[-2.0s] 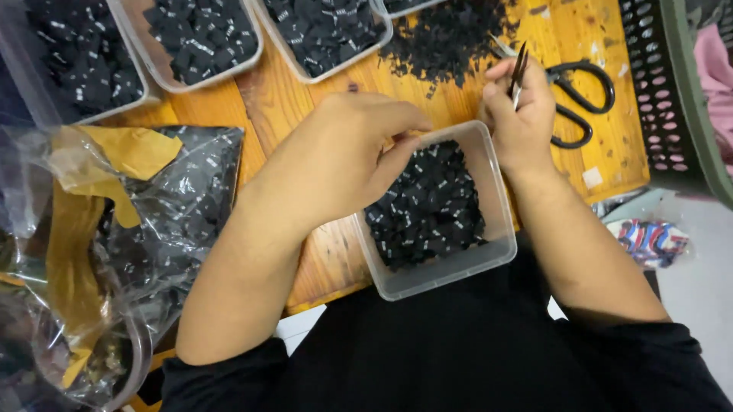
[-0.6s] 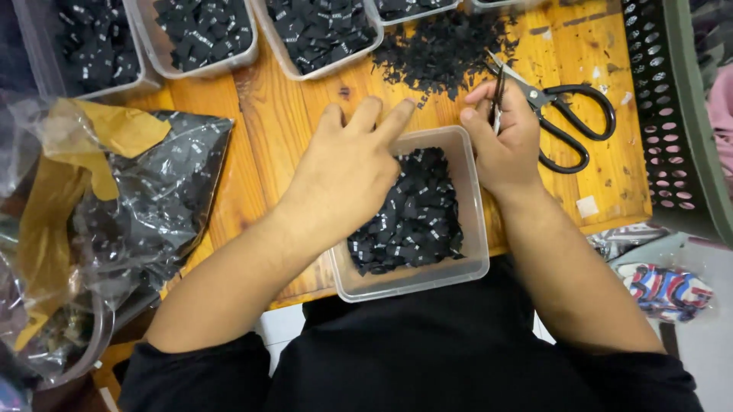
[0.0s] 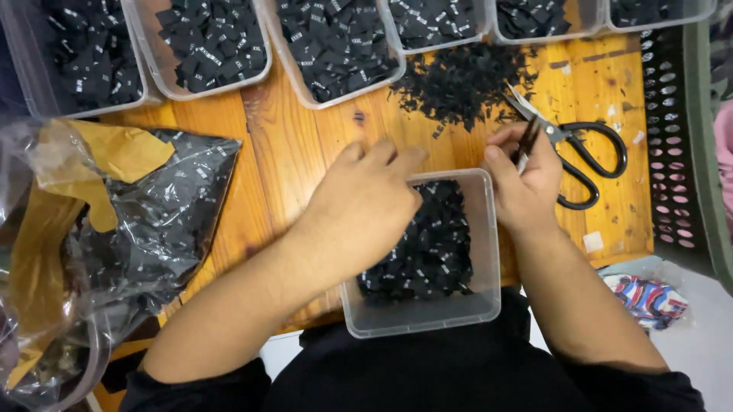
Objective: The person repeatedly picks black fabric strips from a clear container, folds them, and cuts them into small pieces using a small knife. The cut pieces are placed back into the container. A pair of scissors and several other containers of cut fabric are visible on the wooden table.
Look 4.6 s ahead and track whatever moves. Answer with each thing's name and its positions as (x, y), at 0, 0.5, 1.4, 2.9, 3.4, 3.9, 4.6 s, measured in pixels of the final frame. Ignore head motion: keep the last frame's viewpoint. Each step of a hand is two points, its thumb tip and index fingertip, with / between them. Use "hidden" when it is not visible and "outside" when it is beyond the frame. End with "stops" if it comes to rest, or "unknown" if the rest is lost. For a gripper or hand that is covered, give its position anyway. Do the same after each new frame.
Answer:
small black thread snips: (527, 144) (538, 160) (547, 166) (532, 149) (498, 150) (480, 156) (491, 152)
black fabric label: hidden hidden hidden (411, 189) (425, 173) (424, 172) (410, 159)
left hand: (395, 209)/(400, 216) (398, 192)/(398, 204) (389, 186)/(390, 200) (418, 200)/(405, 194) (418, 185)/(417, 176) (414, 182)/(421, 155) (404, 161)/(394, 147)
right hand: (492, 146)/(497, 141) (500, 154)/(501, 157) (507, 159)/(510, 153) (493, 151)/(492, 141) (430, 166)/(442, 150) (430, 166)/(428, 164) (439, 168)/(430, 142)

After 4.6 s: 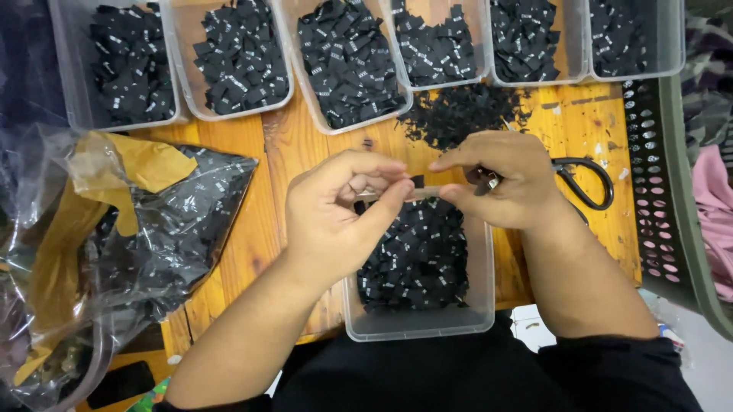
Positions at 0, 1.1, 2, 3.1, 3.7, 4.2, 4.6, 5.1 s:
small black thread snips: (487, 180) (469, 133) (462, 135) (446, 159) stops
black fabric label: (416, 182) (418, 147) (415, 146) (432, 152) stops
left hand: (410, 184)/(402, 171) (409, 138)/(412, 129) (415, 151)/(415, 134) (427, 158)/(430, 149) stops
right hand: (440, 192)/(433, 169) (430, 143)/(434, 137) (469, 135)/(445, 139) (444, 163)/(440, 164) (446, 163)/(443, 167) (446, 163)/(444, 173) stops

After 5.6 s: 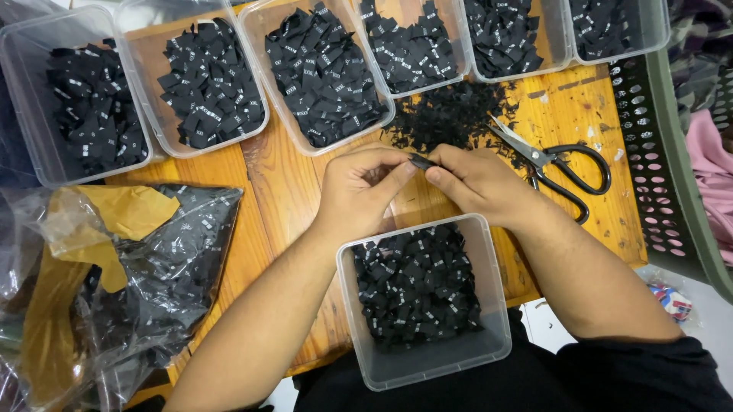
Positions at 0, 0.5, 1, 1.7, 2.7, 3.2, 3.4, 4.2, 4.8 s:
small black thread snips: (427, 165) (439, 151) (458, 160) (464, 144) (458, 151) (462, 153) stops
left hand: (414, 168)/(417, 165) (411, 164)/(416, 156) (411, 170)/(409, 148) (403, 173)/(410, 156) (369, 275)/(384, 277) (384, 274)/(396, 280) (424, 261)/(414, 270) (424, 177)/(434, 177) (409, 176)/(421, 153)
right hand: (430, 168)/(433, 179) (446, 157)/(434, 174) (426, 171)/(427, 164) (455, 156)/(435, 145) (453, 166)/(432, 158) (451, 163)/(434, 158) (456, 161)/(434, 158) (424, 165)/(421, 154) (428, 176)/(427, 162)

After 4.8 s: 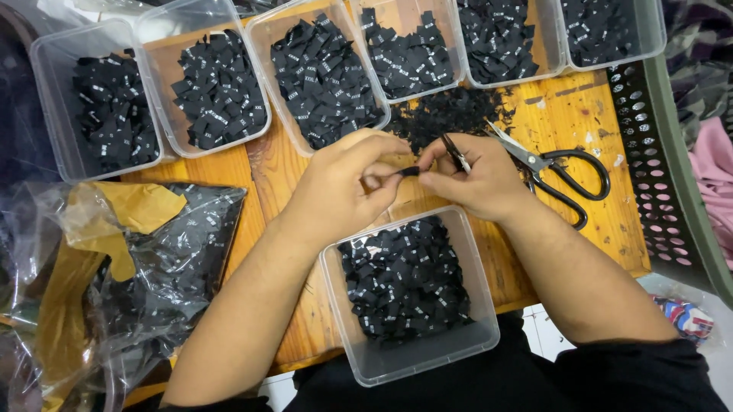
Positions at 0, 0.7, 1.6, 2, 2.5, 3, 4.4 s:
small black thread snips: (456, 154) (454, 145) (425, 165) stops
right hand: (420, 177)/(419, 164) (443, 157)/(430, 153) (433, 169)/(424, 179) (434, 169)/(423, 181) (434, 168)/(423, 183) (433, 169)/(425, 182) (432, 171)/(430, 184)

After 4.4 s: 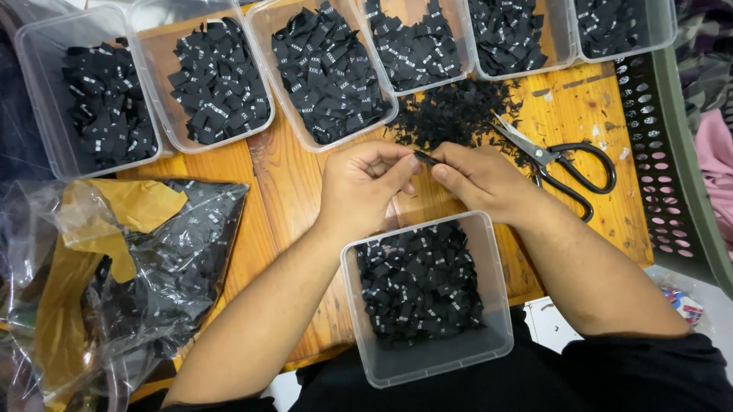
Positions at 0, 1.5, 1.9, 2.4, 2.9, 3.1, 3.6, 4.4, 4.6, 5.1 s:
small black thread snips: (428, 159) (432, 157) (455, 145) (480, 145) (465, 156) (466, 153) (462, 153) (454, 159) (454, 159) (431, 151)
black fabric label: (418, 154) (421, 152) (422, 159) (443, 151) (429, 166) (425, 162) (427, 162) (425, 162) (424, 162) (413, 145)
left hand: (413, 161)/(415, 151) (412, 160)/(415, 151) (414, 158)/(424, 148) (421, 170)/(446, 137) (422, 167)/(426, 155) (419, 166)/(416, 160) (427, 167)/(428, 159) (422, 169)/(423, 161) (424, 171)/(424, 166) (405, 154)/(409, 144)
right hand: (438, 165)/(435, 177) (443, 161)/(439, 179) (452, 154)/(442, 164) (445, 156)/(447, 147) (434, 171)/(433, 163) (431, 174)/(435, 160) (431, 164)/(434, 157) (430, 164)/(432, 162) (431, 164)/(433, 164) (441, 156)/(437, 171)

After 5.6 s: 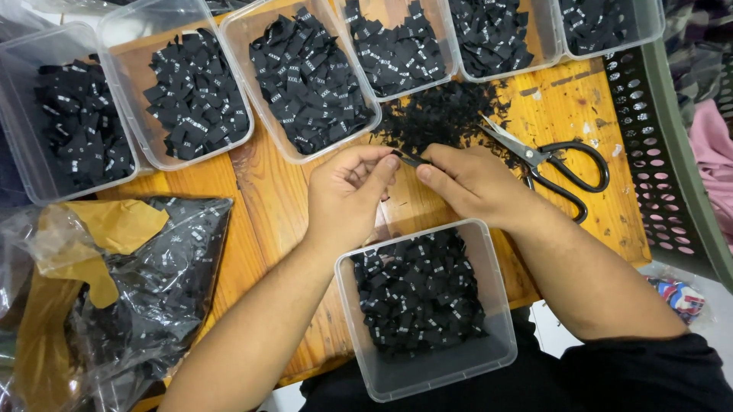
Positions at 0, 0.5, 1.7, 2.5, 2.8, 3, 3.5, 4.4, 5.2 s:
black fabric label: (397, 154) (403, 156) (404, 160) (366, 140) (331, 116) hidden hidden hidden hidden
left hand: (389, 159)/(391, 150) (394, 164)/(396, 154) (396, 167)/(399, 160) (363, 142)/(360, 131) (318, 123)/(335, 113) (314, 123)/(320, 94) (335, 130)/(340, 108) (389, 279)/(399, 294) (418, 276)/(426, 274)
right hand: (423, 166)/(426, 182) (422, 166)/(426, 181) (421, 165)/(433, 185) (435, 152)/(437, 184) (435, 158)/(436, 187) (435, 158)/(435, 188) (435, 160)/(448, 183) stops

